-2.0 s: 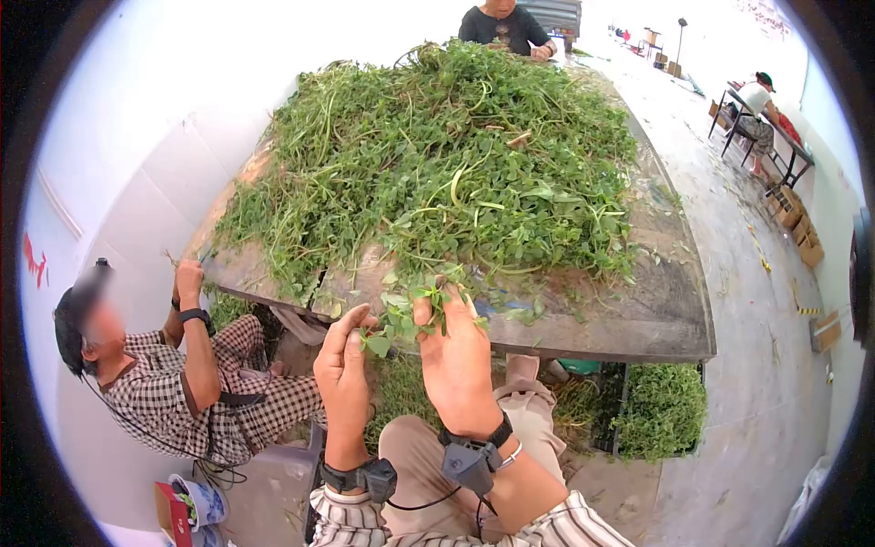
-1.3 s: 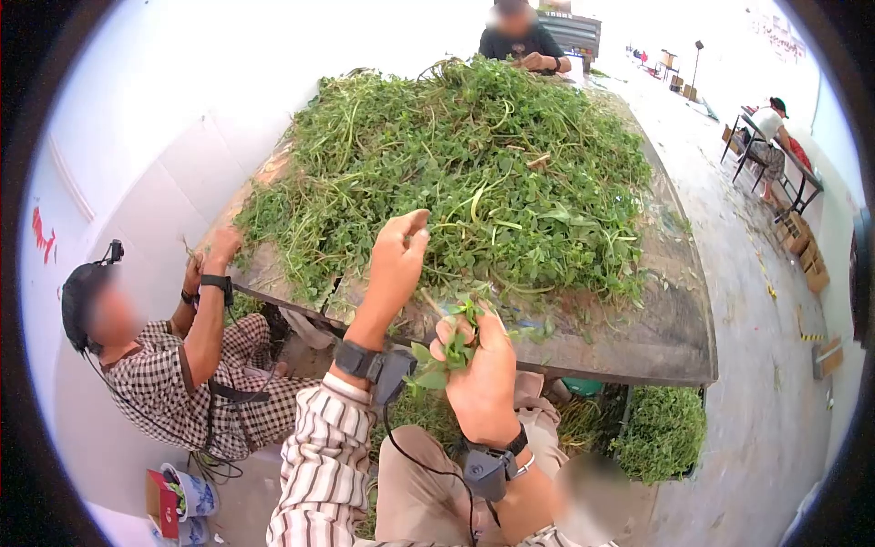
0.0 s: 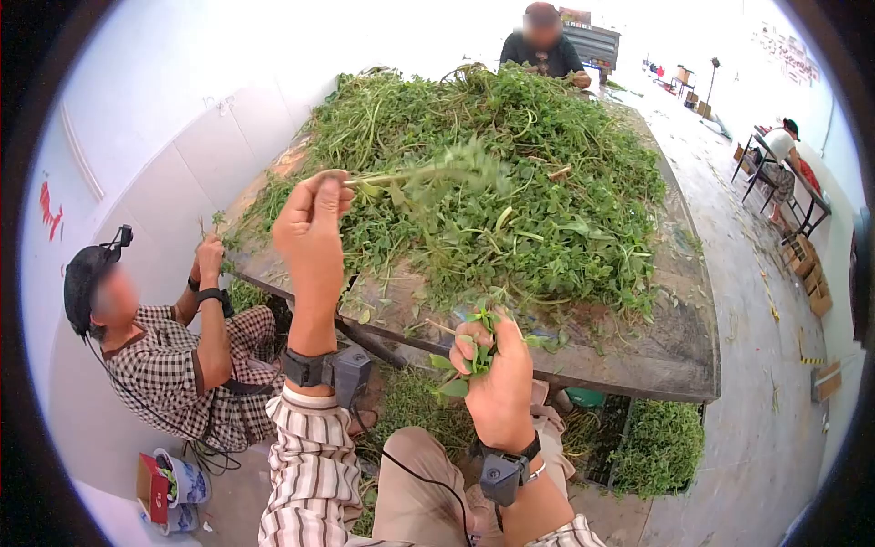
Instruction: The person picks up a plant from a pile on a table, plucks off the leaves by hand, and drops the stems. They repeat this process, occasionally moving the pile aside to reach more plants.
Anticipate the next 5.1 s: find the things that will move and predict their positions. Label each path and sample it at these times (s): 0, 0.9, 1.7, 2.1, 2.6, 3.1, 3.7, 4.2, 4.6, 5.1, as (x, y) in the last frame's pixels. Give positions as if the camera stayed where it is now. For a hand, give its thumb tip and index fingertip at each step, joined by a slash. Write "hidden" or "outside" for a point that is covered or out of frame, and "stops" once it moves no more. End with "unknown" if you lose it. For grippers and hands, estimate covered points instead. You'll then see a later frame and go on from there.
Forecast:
bunch of plucked green leaves: (472, 356) (467, 356) (467, 351) (464, 361) (453, 336) (453, 351) (439, 344) (418, 357) (417, 358) (441, 351)
thick leafy plant stem: (417, 172) (456, 260) (419, 167) (425, 244) (433, 281) (423, 300) (411, 318) (373, 354) (373, 358) (344, 359)
left hand: (331, 178)/(342, 175) (421, 275)/(418, 276) (381, 213)/(399, 220) (378, 289)/(394, 296) (378, 331)/(394, 334) (362, 346)/(380, 351) (356, 365)/(373, 370) (318, 375)/(344, 378) (319, 379)/(344, 381) (318, 385)/(327, 386)
right hand: (498, 316)/(491, 312) (489, 313)/(478, 313) (489, 312)/(473, 313) (480, 313)/(474, 312) (432, 335)/(434, 313) (449, 328)/(444, 321) (431, 337)/(435, 298) (411, 353)/(405, 327) (408, 359)/(404, 329) (460, 318)/(457, 309)

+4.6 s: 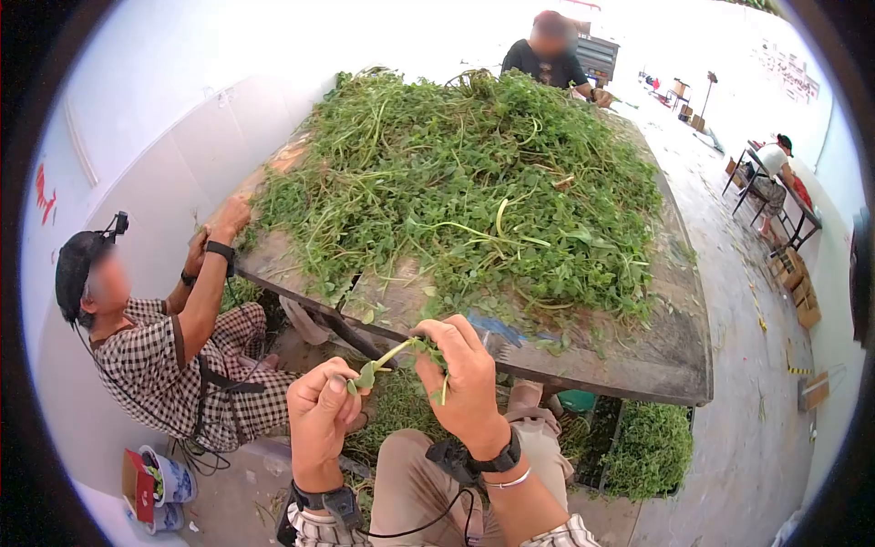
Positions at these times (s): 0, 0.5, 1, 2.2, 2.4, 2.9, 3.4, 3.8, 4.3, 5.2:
bunch of plucked green leaves: (433, 356) (458, 349) (458, 350) (473, 353) (474, 350) (456, 354) (430, 384) (423, 368) (451, 362) (443, 355)
thick leafy plant stem: (390, 356) (352, 357) (358, 383) hidden hidden hidden hidden hidden hidden hidden
long curved plant stem: (454, 224) (454, 224) (454, 224) (471, 218) (429, 187) (316, 308) (322, 300) (381, 268) (352, 339) hidden
left hand: (334, 376)/(358, 379) (325, 383)/(334, 384) (335, 411)/(330, 390) (444, 219)/(443, 211) (402, 214)/(406, 211) (324, 337)/(335, 335) (339, 338)/(350, 333) (386, 342)/(393, 335) (345, 392)/(355, 390) (416, 279)/(417, 265)
right hand: (423, 357)/(422, 326) (477, 317)/(475, 308) (474, 315)/(470, 305) (512, 315)/(508, 307) (510, 306)/(506, 301) (498, 308)/(489, 303) (423, 342)/(421, 332) (412, 368)/(408, 354) (472, 323)/(467, 315) (468, 318)/(464, 313)

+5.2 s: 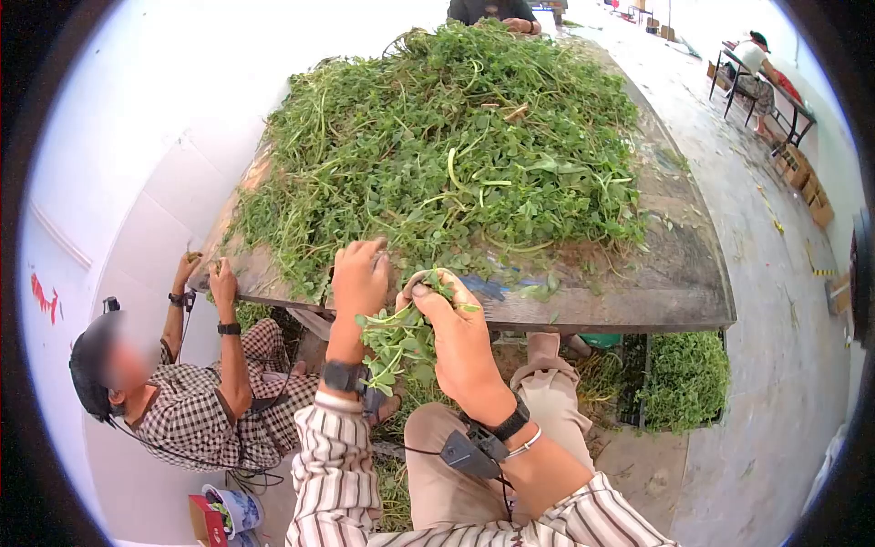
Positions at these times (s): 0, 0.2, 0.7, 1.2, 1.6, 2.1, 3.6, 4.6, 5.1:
bunch of plucked green leaves: (402, 336) (408, 332) (403, 335) (386, 330) (377, 336) (405, 329) (403, 331) (396, 338) (405, 339)
small thin sprig: hidden hidden (351, 267) (364, 315) (355, 330) (339, 306) hidden hidden hidden
short leafy plant stem: hidden hidden hidden hidden hidden hidden (323, 202) (346, 251) (373, 244)
left hand: (382, 259)/(381, 245) (388, 252)/(387, 246) (331, 252)/(336, 252) (358, 323)/(353, 313) (353, 343)/(349, 337) (342, 339)/(335, 314) (332, 209)/(340, 205) (320, 219)/(346, 240) (371, 261)/(373, 277)
right hand: (419, 292)/(414, 288) (427, 289)/(419, 283) (421, 285)/(417, 284) (381, 327)/(375, 292) (369, 333)/(369, 311) (414, 283)/(412, 281) (425, 276)/(413, 278) (398, 290)/(396, 281) (407, 302)/(405, 280)

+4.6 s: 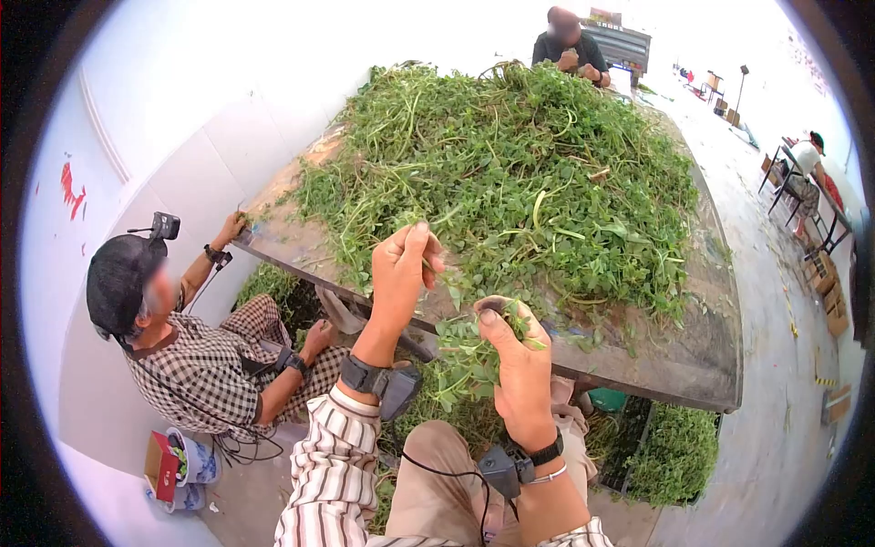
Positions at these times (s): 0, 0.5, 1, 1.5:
bunch of plucked green leaves: (472, 356) (480, 359) (493, 345) (481, 342)
short leafy plant stem: (435, 260) (467, 262) (469, 298) (472, 289)
left hand: (420, 222)/(436, 250) (463, 278)/(455, 293) (450, 304)/(448, 292) (478, 318)/(478, 304)
right hand: (487, 313)/(485, 303) (494, 327)/(492, 305) (527, 304)/(512, 297) (469, 329)/(472, 310)

